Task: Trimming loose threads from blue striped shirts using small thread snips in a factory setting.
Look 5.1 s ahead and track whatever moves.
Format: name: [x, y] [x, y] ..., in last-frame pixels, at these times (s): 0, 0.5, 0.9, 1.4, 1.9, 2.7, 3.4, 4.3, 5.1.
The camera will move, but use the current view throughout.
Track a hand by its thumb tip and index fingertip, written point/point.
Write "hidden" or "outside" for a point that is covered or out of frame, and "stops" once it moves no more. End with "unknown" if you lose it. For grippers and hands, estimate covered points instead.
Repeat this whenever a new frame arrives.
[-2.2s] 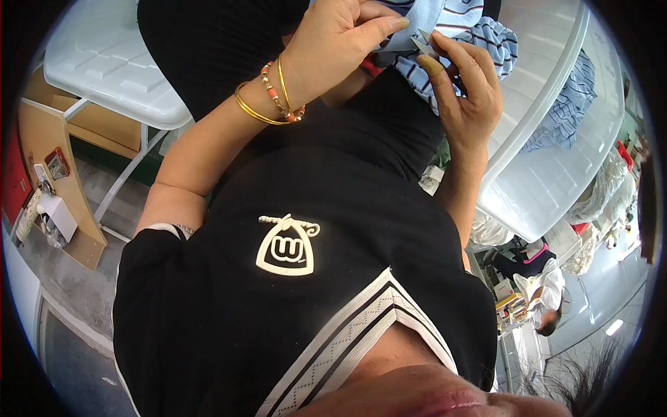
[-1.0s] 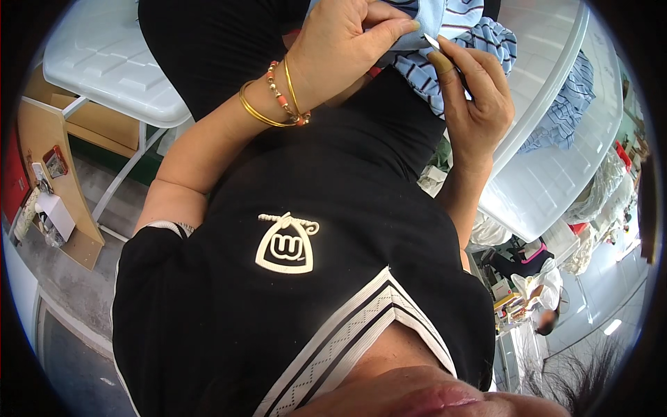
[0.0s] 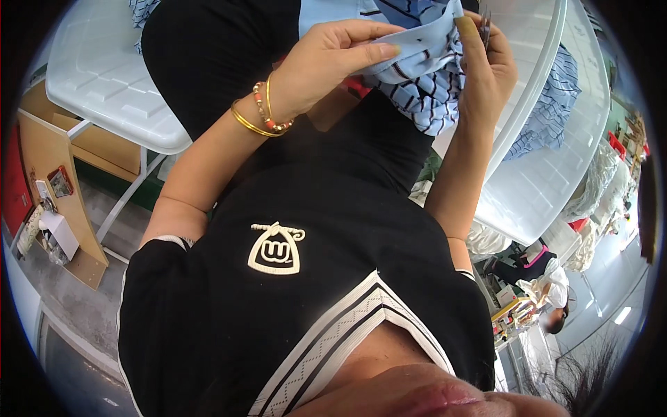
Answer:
blue striped polo shirt: [419, 63] [415, 70] [414, 73] [414, 73] [416, 67] [412, 71] [433, 43] [395, 1] [433, 33]
small metal thread snips: [485, 31] [451, 70] [444, 69] [461, 58] [463, 48] [442, 71] [407, 71] [459, 75] [540, 128]
left hand: [394, 51]/[406, 38] [388, 50]/[403, 35] [385, 52]/[397, 38] [404, 54]/[414, 42] [391, 50]/[404, 47] [392, 50]/[405, 44] [381, 23]/[401, 9] [425, 111]/[444, 105] outside
right hand: [460, 24]/[468, 10] [425, 68]/[445, 36] [424, 72]/[437, 42] [425, 53]/[431, 43] [440, 55]/[454, 36] [424, 74]/[435, 51] [396, 78]/[411, 51] [443, 67]/[433, 54] [524, 121]/[519, 96]

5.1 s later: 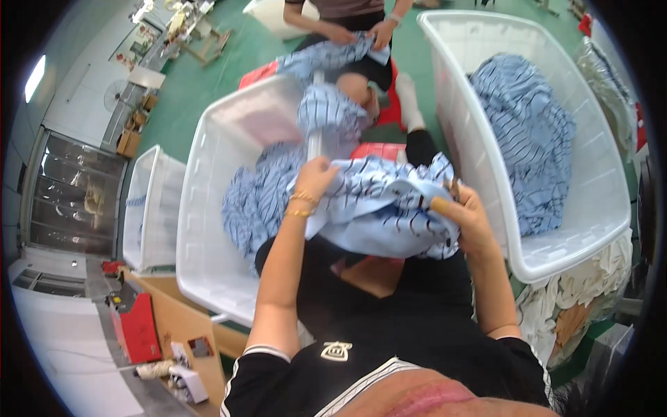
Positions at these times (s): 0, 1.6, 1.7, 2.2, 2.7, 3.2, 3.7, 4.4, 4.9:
blue striped polo shirt: [386, 203] [357, 223] [365, 223] [369, 208] [378, 196] [357, 204] [362, 191] [279, 205] [311, 200]
small metal thread snips: [454, 190] [398, 121] [400, 124] [453, 133] [501, 112] [407, 141] [338, 229] [434, 192] [433, 202]
right hand: [435, 204]/[426, 194] [358, 149]/[367, 147] [361, 152]/[371, 150] [409, 141]/[413, 138] [470, 109]/[468, 108] [388, 158]/[399, 140] [329, 237]/[331, 224] [424, 193]/[427, 194] [427, 199]/[429, 196]

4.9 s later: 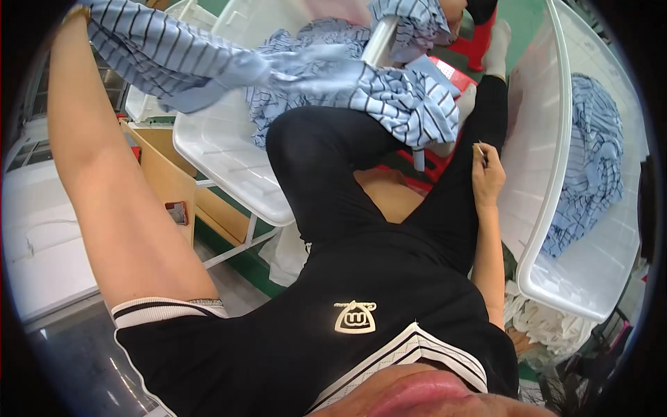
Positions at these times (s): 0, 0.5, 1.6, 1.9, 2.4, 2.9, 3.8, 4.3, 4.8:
blue striped polo shirt: [363, 83] [387, 92] [407, 143] [373, 175] [329, 143] [336, 156] [318, 168] stops
small metal thread snips: [483, 155] [470, 156] [479, 127] [460, 140] [458, 151] [426, 171] [448, 182] [413, 156] [412, 155]
right hand: [478, 148]/[480, 147] [471, 153]/[474, 148] [468, 126]/[472, 121] [440, 139]/[443, 137] [427, 161]/[436, 157] [400, 176]/[401, 156] [422, 194]/[430, 165] [407, 162]/[406, 137] [409, 160]/[407, 141]

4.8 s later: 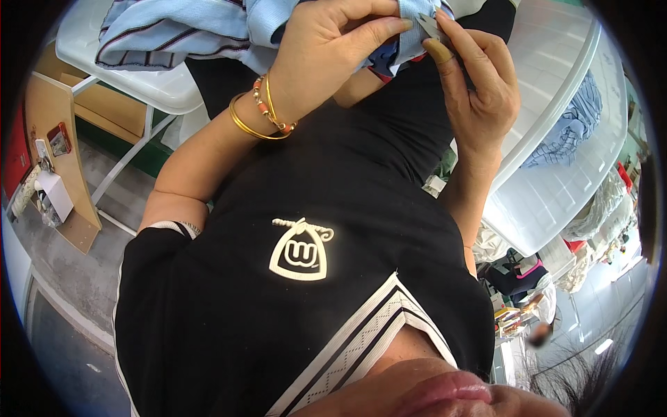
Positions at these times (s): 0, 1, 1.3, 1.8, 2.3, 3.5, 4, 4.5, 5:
blue striped polo shirt: [255, 23] [265, 24] [258, 25] [257, 25] [259, 28] [285, 2] [287, 9] [283, 9] [278, 10]
small metal thread snips: [440, 38] [494, 26] [468, 61] [454, 48] [454, 49] [515, 38] [491, 37] stops
left hand: [393, 26]/[403, 20] [405, 31]/[426, 35] [402, 18]/[415, 22] [423, 14]/[429, 20] [422, 16]/[423, 24] [418, 37]/[438, 11] [420, 50]/[451, 11] [412, 41]/[443, 9] [408, 41]/[441, 12]
right hand: [429, 41]/[442, 16] [471, 9]/outside [443, 56]/[463, 22] [441, 55]/[456, 19] [446, 57]/[449, 26] [497, 36]/[507, 9] [471, 42]/[482, 9] [476, 46]/[483, 8] [477, 48]/[482, 12]

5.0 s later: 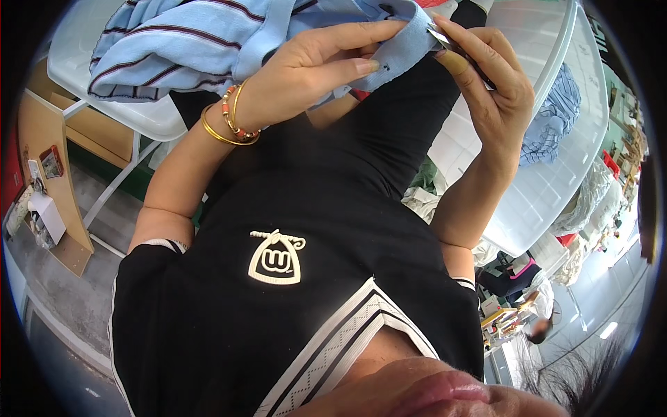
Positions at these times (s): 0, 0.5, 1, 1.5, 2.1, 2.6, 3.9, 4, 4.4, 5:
small metal thread snips: [451, 46] [450, 45] [432, 61] [427, 53] [454, 36] [479, 38] [420, 83] [418, 81] [416, 80] [413, 75]
left hand: [371, 64]/[402, 32] [371, 68]/[402, 31] [377, 30]/[391, 32] [383, 35]/[393, 39] [394, 35]/[404, 40] [382, 62]/[390, 53] [376, 11]/[393, 14] [375, 10]/[393, 12] [379, 16]/[395, 14] [368, 11]/[383, 7]
right hand: [438, 63]/[440, 27] [443, 55]/[447, 23] [421, 69]/[432, 35] [418, 63]/[427, 29] [418, 34]/[419, 29] [443, 7]/[438, 13] [407, 89]/[422, 58] [404, 88]/[420, 58] [405, 90]/[421, 57] [404, 84]/[416, 59]

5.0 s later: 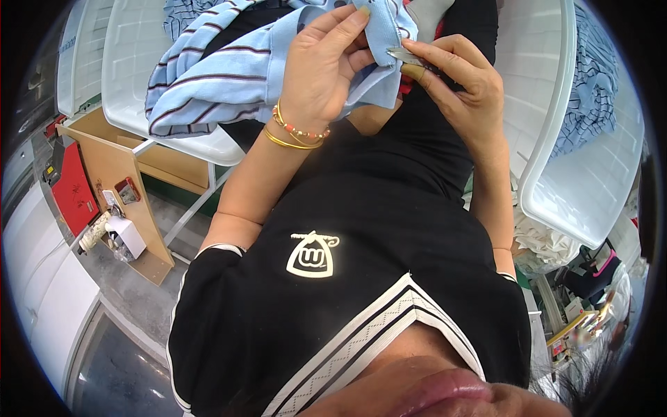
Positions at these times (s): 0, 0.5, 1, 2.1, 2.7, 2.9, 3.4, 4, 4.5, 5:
blue striped polo shirt: [269, 71] [273, 54] [345, 35] [523, 94] [500, 70] [503, 68] [507, 67] [529, 96] [511, 112] [528, 116]
small metal thread snips: [413, 59] [477, 45] [560, 58] hidden [642, 196] hidden hidden hidden hidden hidden
left hand: [347, 17]/[361, 8] [407, 51]/[411, 46] [322, 1]/outside outside [428, 81]/[400, 81] [441, 94]/[427, 108] [405, 103]/[380, 106] [431, 79]/[429, 86] [339, 21]/[354, 22] [470, 83]/[472, 63]
right hand: [409, 72]/[406, 43] [444, 56]/[441, 27] [521, 45]/[509, 39] unknown

